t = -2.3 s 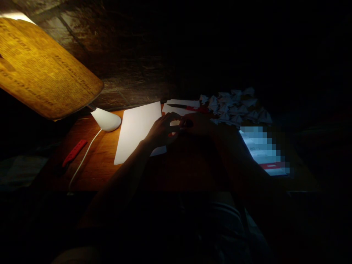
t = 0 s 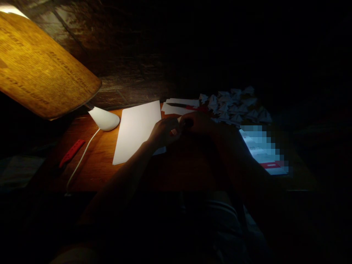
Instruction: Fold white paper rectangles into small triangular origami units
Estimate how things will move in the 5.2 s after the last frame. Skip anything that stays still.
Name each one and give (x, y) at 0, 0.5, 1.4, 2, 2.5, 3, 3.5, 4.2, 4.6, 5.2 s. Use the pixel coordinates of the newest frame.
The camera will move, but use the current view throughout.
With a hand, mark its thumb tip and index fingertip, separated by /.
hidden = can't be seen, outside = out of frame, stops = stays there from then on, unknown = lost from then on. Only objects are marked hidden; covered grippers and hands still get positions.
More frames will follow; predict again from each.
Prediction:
small creased white origami paper: (179, 124) (180, 123) (176, 124) (174, 129) (174, 130) (173, 119) (172, 115) (169, 114) (170, 111) (175, 122)
left hand: (178, 132)/(178, 133) (179, 132)/(178, 131) (176, 126)/(174, 123) (173, 116)/(173, 114) (172, 123)/(173, 116) (178, 121)/(175, 117) (172, 117)/(165, 114) (170, 114)/(168, 115) (170, 114)/(169, 113) (175, 128)/(172, 129)
right hand: (184, 131)/(179, 129) (184, 131)/(181, 129) (180, 130)/(179, 124) (181, 122)/(180, 123) (179, 130)/(176, 127) (175, 120)/(175, 125) (173, 114)/(181, 122) (172, 116)/(175, 118) (172, 113)/(176, 115) (184, 125)/(183, 125)

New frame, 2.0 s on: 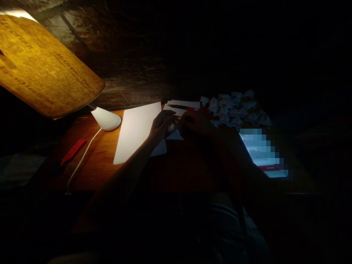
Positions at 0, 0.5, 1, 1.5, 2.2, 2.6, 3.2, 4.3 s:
small creased white origami paper: (174, 131) (175, 131) (174, 121) (173, 116) (170, 116) (171, 113) (176, 123) (176, 124)
left hand: (174, 118)/(174, 115) (173, 125)/(174, 117) (178, 123)/(175, 119) (174, 119)/(166, 116) (171, 115)/(169, 116) (172, 115)/(170, 115) (176, 129)/(172, 130) (177, 127)/(174, 129)
right hand: (181, 124)/(180, 125) (180, 131)/(177, 128) (176, 121)/(176, 126) (174, 115)/(182, 124) (174, 117)/(175, 119) (173, 114)/(177, 117) (184, 126)/(183, 127) (181, 127)/(183, 127)

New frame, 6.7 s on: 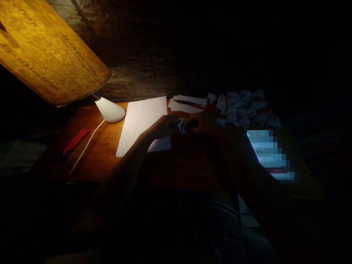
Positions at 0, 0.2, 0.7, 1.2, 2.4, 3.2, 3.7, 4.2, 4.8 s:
left hand: (179, 130)/(179, 131) (177, 130)/(178, 130) (177, 129)/(185, 123) (174, 129)/(182, 126) (178, 128)/(185, 128) (177, 129)/(183, 129) (178, 128)/(182, 128) (179, 130)/(184, 124) (181, 132)/(183, 128)
right hand: (189, 130)/(183, 127) (189, 130)/(184, 129) (184, 130)/(184, 130) (182, 131)/(186, 131) (183, 129)/(183, 125) (181, 130)/(182, 125) (180, 131)/(179, 122) (180, 132)/(179, 123) (183, 132)/(180, 121)

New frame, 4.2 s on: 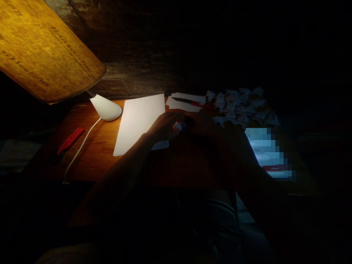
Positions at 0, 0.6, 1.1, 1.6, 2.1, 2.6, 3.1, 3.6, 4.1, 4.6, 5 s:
left hand: (177, 128)/(182, 122) (179, 130)/(181, 126) (179, 131)/(180, 127) (179, 130)/(180, 127) (179, 131)/(181, 126) (179, 131)/(181, 125) (179, 132)/(179, 124) (183, 133)/(180, 127) (178, 132)/(180, 127) stops

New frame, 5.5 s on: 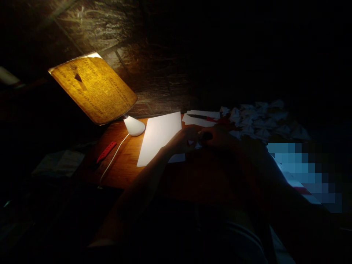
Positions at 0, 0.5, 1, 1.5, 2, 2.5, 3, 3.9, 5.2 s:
small creased white origami paper: (196, 144) (197, 145) (196, 145) (196, 144) (196, 141) (197, 137) (196, 131) (193, 130) (193, 129)
left hand: (194, 143)/(196, 144) (195, 146)/(196, 143) (200, 149)/(195, 145) (199, 145)/(196, 143) (199, 147)/(193, 144) (196, 143)/(196, 137) (197, 131)/(196, 131) (193, 126)/(187, 125) (194, 127)/(192, 127)
right hand: (201, 144)/(200, 141) (200, 144)/(199, 141) (201, 145)/(199, 141) (200, 145)/(199, 141) (199, 145)/(199, 139) (198, 141)/(199, 137) (194, 131)/(201, 131) (193, 128)/(199, 123) (196, 128)/(196, 127)

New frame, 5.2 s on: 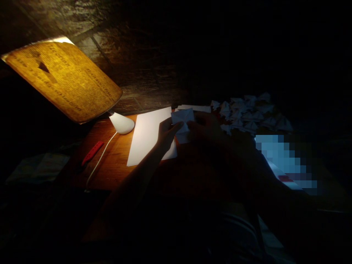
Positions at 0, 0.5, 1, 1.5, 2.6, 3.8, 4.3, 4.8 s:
small creased white origami paper: (183, 125) (182, 132) (179, 124) (185, 134) (185, 130) (187, 130) (187, 131) (188, 133)
left hand: (185, 122)/(182, 123) (169, 112)/(176, 124) (181, 120)/(178, 118) (177, 113)/(173, 125) (183, 122)/(179, 126) (184, 125)/(185, 127) (187, 125)/(185, 129) (183, 127)/(189, 121)
right hand: (186, 123)/(187, 122) (186, 126)/(183, 125) (184, 123)/(185, 122) (184, 123)/(192, 129) (181, 129)/(186, 117) (196, 116)/(197, 115) (188, 118)/(194, 116) (198, 113)/(196, 116)

